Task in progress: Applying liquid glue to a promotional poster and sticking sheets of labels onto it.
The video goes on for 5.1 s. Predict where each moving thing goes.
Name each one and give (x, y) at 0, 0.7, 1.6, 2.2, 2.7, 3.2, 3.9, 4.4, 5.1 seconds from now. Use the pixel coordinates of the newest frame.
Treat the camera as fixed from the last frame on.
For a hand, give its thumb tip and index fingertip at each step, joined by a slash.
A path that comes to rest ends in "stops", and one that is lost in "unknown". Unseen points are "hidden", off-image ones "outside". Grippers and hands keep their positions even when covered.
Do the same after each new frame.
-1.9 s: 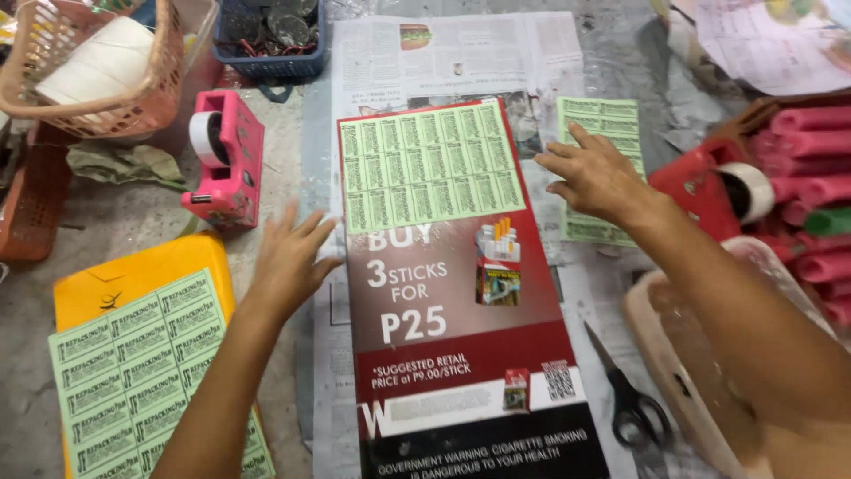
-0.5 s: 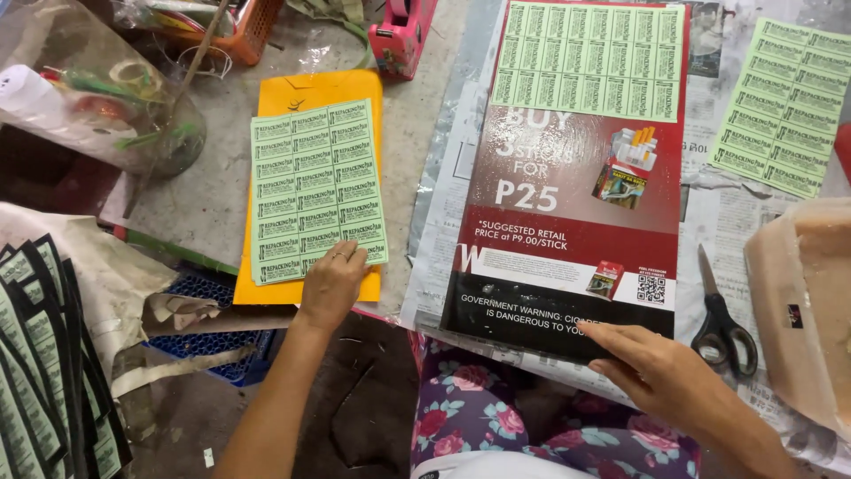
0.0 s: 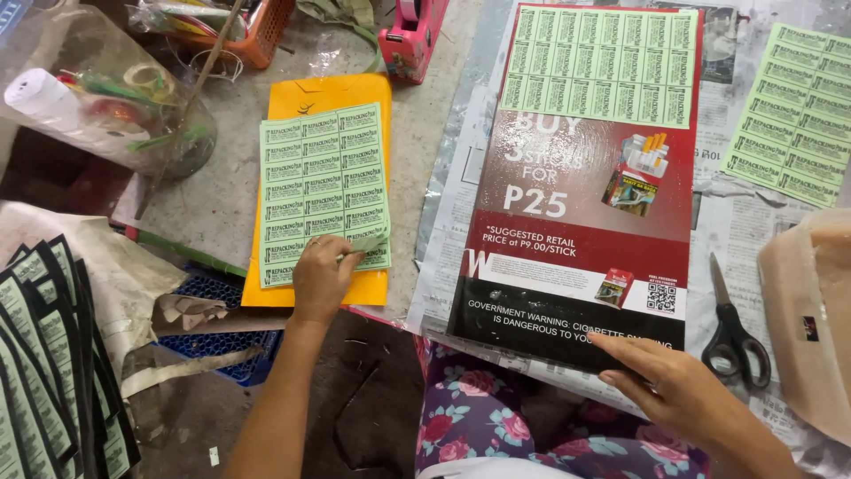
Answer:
wide green label sheet: (323, 194) (303, 196) (591, 187) (588, 183) stops
left hand: (358, 254)/(353, 254) (318, 322)/(316, 312) (502, 198)/(508, 190) (502, 193)/(509, 183) (479, 224)/(482, 208) (544, 162)/(530, 130) (549, 163)/(528, 131) (550, 161)/(528, 130) (520, 180)/(519, 146)
right hand: (607, 379)/(587, 334) (580, 222)/(544, 220) (687, 196)/(702, 173) (673, 178)/(703, 150) (544, 127)/(572, 100) (609, 170)/(636, 146) stops

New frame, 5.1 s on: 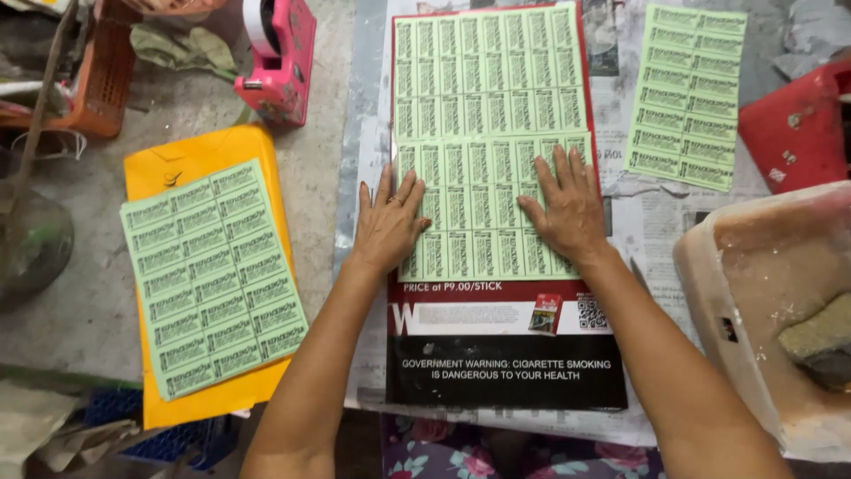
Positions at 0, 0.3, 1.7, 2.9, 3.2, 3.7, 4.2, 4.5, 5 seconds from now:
narrow green label sheet: (687, 97) (687, 97) (696, 97) (701, 96) (724, 91) (723, 94) (732, 84) stops
left hand: (429, 221)/(421, 184) (426, 269)/(415, 211) (419, 282)/(414, 218) (420, 282)/(415, 214) (592, 208)/(584, 178) (671, 171)/(655, 178) (694, 163)/(673, 166) (707, 169)/(682, 162) (697, 157)/(677, 153)
right hand: (516, 198)/(536, 162) (468, 234)/(488, 188) (651, 189)/(664, 170) (731, 110)/(728, 80) (744, 105)/(747, 74) (705, 105)/(705, 89) (676, 145)/(677, 112) (681, 150)/(679, 125) (687, 150)/(684, 121)

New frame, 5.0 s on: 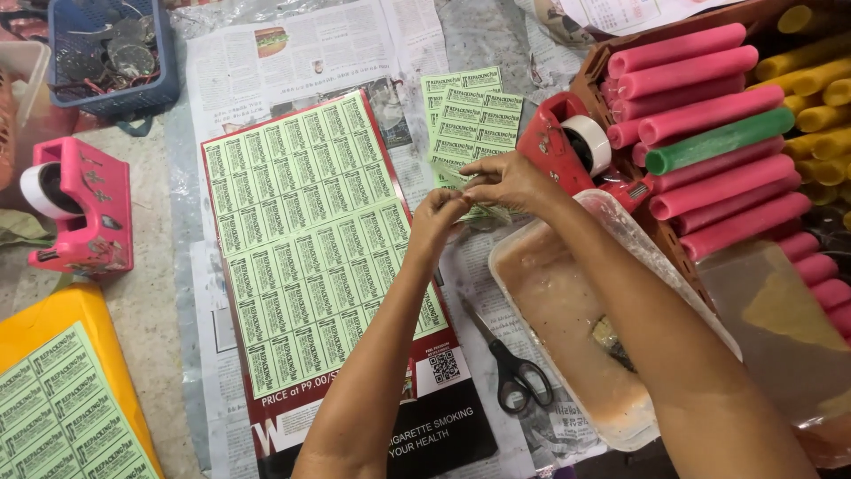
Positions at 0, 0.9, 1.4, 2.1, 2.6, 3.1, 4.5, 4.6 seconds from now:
narrow green label sheet: (476, 138) (477, 140) (492, 95) (281, 269) (211, 357) (358, 430) stops
left hand: (473, 199)/(466, 196) (457, 193)/(461, 198) (454, 227)/(466, 241) (296, 308)/(253, 270) (102, 432)/(72, 416) outside/(228, 449) (320, 449)/(292, 415) (319, 450)/(293, 416)
right hand: (466, 195)/(460, 170) (466, 205)/(459, 174) (530, 97)/(521, 74) (284, 347)/(266, 293) (320, 306)/(325, 295) (442, 398)/(448, 362) (387, 428)/(395, 382) (408, 388)/(419, 346)

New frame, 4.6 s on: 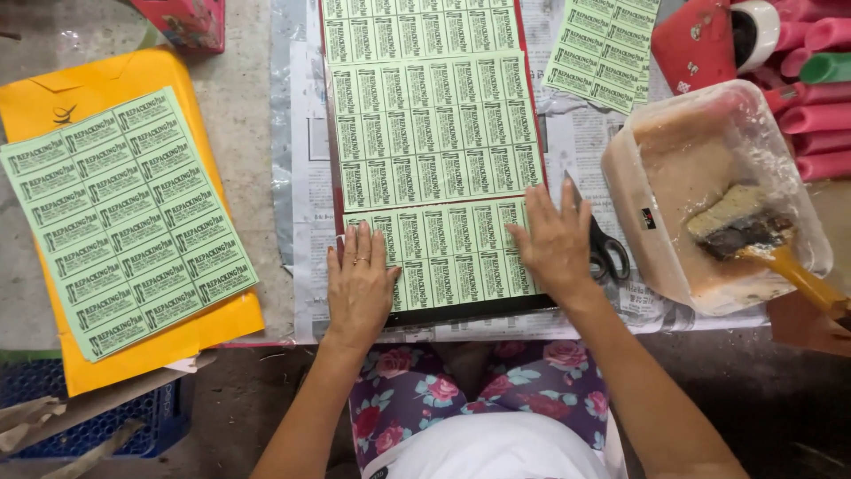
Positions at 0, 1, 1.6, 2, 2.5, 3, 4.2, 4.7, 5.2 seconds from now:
narrow green label sheet: (444, 253) (444, 253) (444, 253) (444, 253) (444, 253) (444, 253) (444, 253) (460, 255) (461, 248)
left hand: (400, 270)/(380, 235) (399, 268)/(368, 223) (378, 301)/(362, 254) (394, 300)/(382, 250) (398, 301)/(385, 246) (396, 300)/(382, 246) (327, 338)/(327, 322) (338, 249)/(370, 248) (362, 174)/(365, 156)
right hand: (505, 228)/(522, 194) (489, 260)/(496, 224) (489, 259)/(497, 224) (426, 283)/(434, 240) (547, 270)/(544, 230) (541, 223)/(538, 200) (390, 328)/(387, 292) (416, 274)/(418, 228) (506, 324)/(493, 324)

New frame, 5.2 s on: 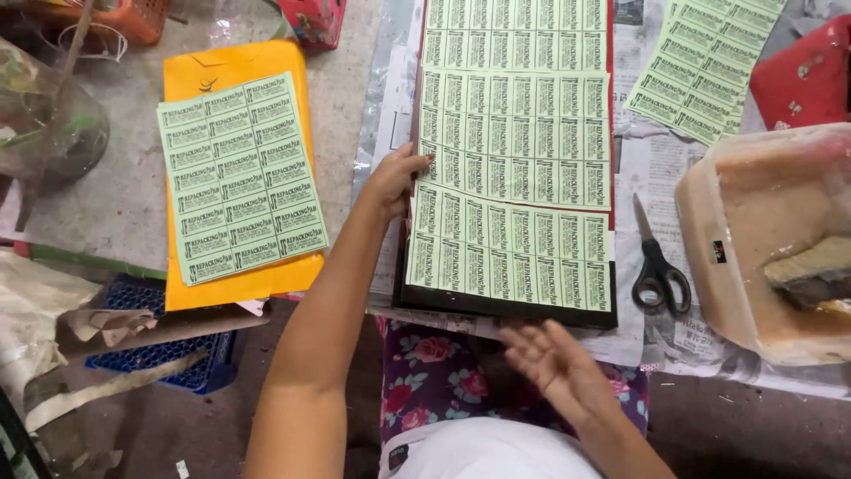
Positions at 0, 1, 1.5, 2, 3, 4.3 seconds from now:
glue brush with yellow handle: (816, 282) (816, 282) (816, 282) (816, 282) outside (559, 17)
right hand: (544, 323)/(531, 323) (334, 341)/(311, 281) (600, 288)/(588, 250) (846, 347)/outside outside (603, 38)/(600, 21)

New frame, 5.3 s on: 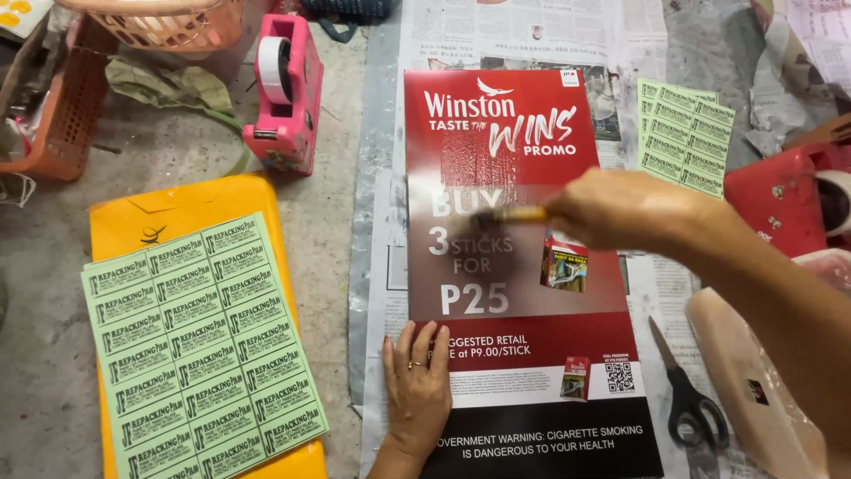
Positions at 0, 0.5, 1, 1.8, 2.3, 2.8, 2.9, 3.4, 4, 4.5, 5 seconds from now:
glue brush with yellow handle: (495, 217) (442, 107) (442, 184) (524, 105) (577, 143) (580, 172) (558, 130) (561, 363) (480, 341) (451, 229) (574, 295)
left hand: (434, 364)/(445, 328) (452, 366)/(464, 347) (450, 363)/(462, 345) (447, 364)/(460, 344) (444, 364)/(461, 343) (450, 362)/(464, 345) (450, 362)/(464, 345) (450, 366)/(463, 354) (461, 477)/(449, 420) outside/(449, 442) outside/(450, 440)
right hand: (548, 216)/(571, 236) (465, 125)/(467, 144) (460, 181)/(463, 220) (545, 132)/(549, 131) (611, 155)/(599, 181) (617, 219)/(617, 209) (593, 166)/(574, 155) (644, 417)/(607, 369) (553, 390)/(522, 350) (486, 272)/(485, 236) (635, 347)/(621, 305)

